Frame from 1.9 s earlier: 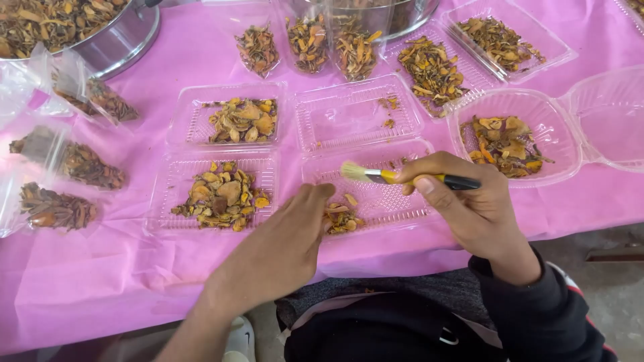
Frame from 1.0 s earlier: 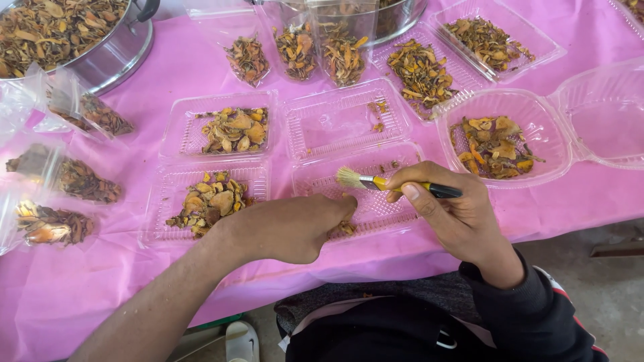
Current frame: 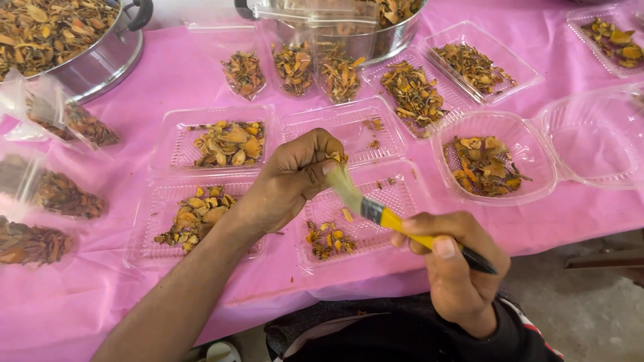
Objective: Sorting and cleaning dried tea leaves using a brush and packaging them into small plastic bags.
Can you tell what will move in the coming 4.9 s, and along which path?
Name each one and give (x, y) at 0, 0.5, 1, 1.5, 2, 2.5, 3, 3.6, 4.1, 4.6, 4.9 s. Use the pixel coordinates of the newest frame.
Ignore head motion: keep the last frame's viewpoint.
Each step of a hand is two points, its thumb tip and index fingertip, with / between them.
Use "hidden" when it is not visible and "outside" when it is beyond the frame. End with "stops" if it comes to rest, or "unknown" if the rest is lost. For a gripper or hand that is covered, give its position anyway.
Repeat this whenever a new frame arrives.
yellow-handled paintbrush: (401, 225) (438, 202) (415, 226) (417, 220) (424, 240) (448, 230) (370, 247) (383, 230) (386, 213) (399, 214) (404, 214)
pinch of dried tea leaves: (337, 159) (342, 186) (339, 181) (344, 176) (464, 119) hidden hidden hidden hidden hidden hidden
left hand: (333, 165)/(338, 163) (344, 190)/(336, 191) (341, 188)/(338, 188) (343, 181)/(348, 177) (471, 121)/(465, 131) (432, 152)/(455, 148) (321, 271)/(304, 235) (326, 263)/(317, 237) (307, 254)/(329, 235) (303, 256)/(319, 236) (288, 261)/(299, 246)
right hand: (444, 241)/(416, 225) (501, 228)/(465, 207) (466, 239)/(442, 227) (465, 248)/(441, 229) (467, 264)/(445, 251) (479, 244)/(456, 232) (385, 272)/(374, 258) (351, 232)/(378, 250) (380, 190)/(400, 219) (401, 193)/(402, 218) (409, 193)/(403, 214)

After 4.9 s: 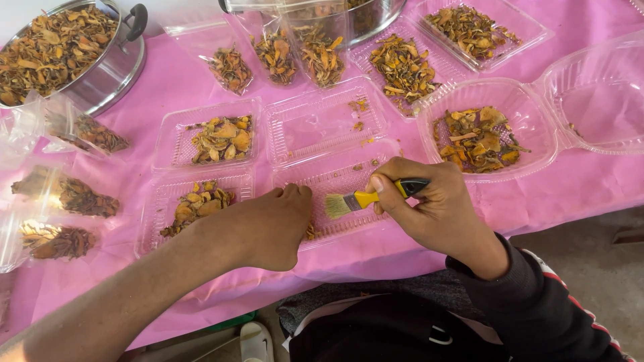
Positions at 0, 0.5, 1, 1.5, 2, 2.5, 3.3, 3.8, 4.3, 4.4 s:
yellow-handled paintbrush: (370, 197) (370, 197) (400, 188) (399, 191) (345, 230) (352, 237) (381, 223) (316, 227) (329, 205) (333, 205)
pinch of dried tea leaves: hidden hidden (318, 190) (318, 186) (300, 185) (343, 134) hidden hidden hidden hidden
left hand: (272, 248)/(287, 233) (284, 242)/(300, 236) (318, 199)/(328, 200) (320, 196)/(296, 201) (306, 198)/(307, 203) (345, 147)/(336, 156) (402, 145)/(409, 98) (272, 228)/(275, 205) (249, 256)/(286, 200) (247, 251)/(292, 201)
right hand: (375, 175)/(370, 196) (378, 176)/(370, 193) (446, 203)/(420, 182) (425, 206)/(406, 186) (368, 246)/(355, 228) (373, 247)/(355, 234) (405, 224)/(393, 214) (325, 228)/(317, 223) (342, 208)/(333, 203) (345, 204)/(335, 201)

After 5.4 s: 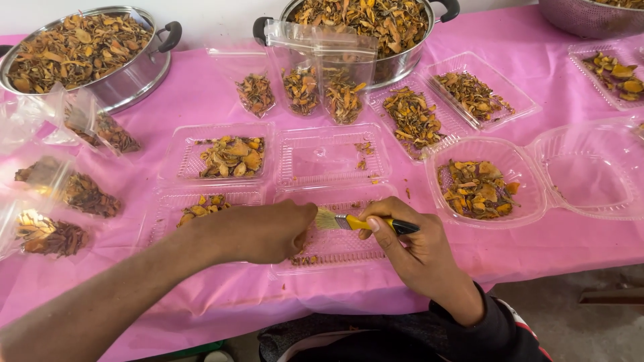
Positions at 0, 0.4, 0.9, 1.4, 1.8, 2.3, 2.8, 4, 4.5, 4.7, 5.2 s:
pinch of dried tea leaves: (302, 241) hidden hidden hidden (402, 134) (488, 167) hidden hidden hidden hidden hidden
left hand: (287, 242)/(290, 240) (267, 252)/(292, 246) (279, 260)/(298, 250) (284, 262)/(297, 254) (388, 149)/(383, 146) (473, 163)/(487, 169) (329, 280)/(325, 261) (224, 284)/(219, 248) (243, 280)/(247, 267) (246, 290)/(251, 272) (247, 288)/(253, 272)
right hand: (373, 222)/(360, 218) (375, 222)/(361, 218) (375, 216)/(360, 219) (376, 219)/(361, 221) (374, 221)/(361, 222) (380, 227)/(366, 222) (374, 233)/(369, 224) (377, 258)/(380, 240) (380, 267)/(383, 253) (380, 266)/(385, 254) (383, 269)/(388, 261)

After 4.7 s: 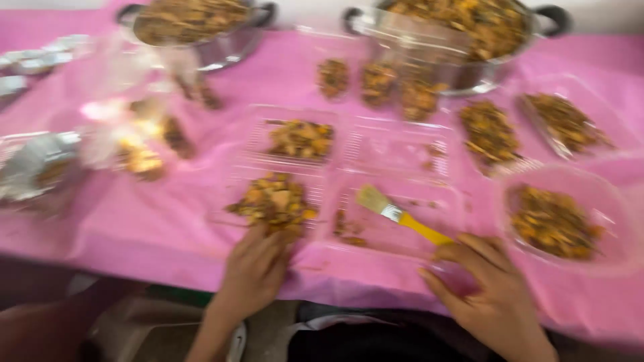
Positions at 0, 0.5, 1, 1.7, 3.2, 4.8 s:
left hand: (286, 251)/(296, 237) (288, 250)/(297, 238) (286, 251)/(295, 239) (224, 188)/(229, 179) (223, 187)/(224, 178) (314, 322)/(319, 317)
right hand: (423, 271)/(432, 262) (426, 276)/(433, 270) (423, 276)/(433, 268) (442, 273)/(439, 256) (450, 270)/(448, 261) (453, 268)/(448, 257)

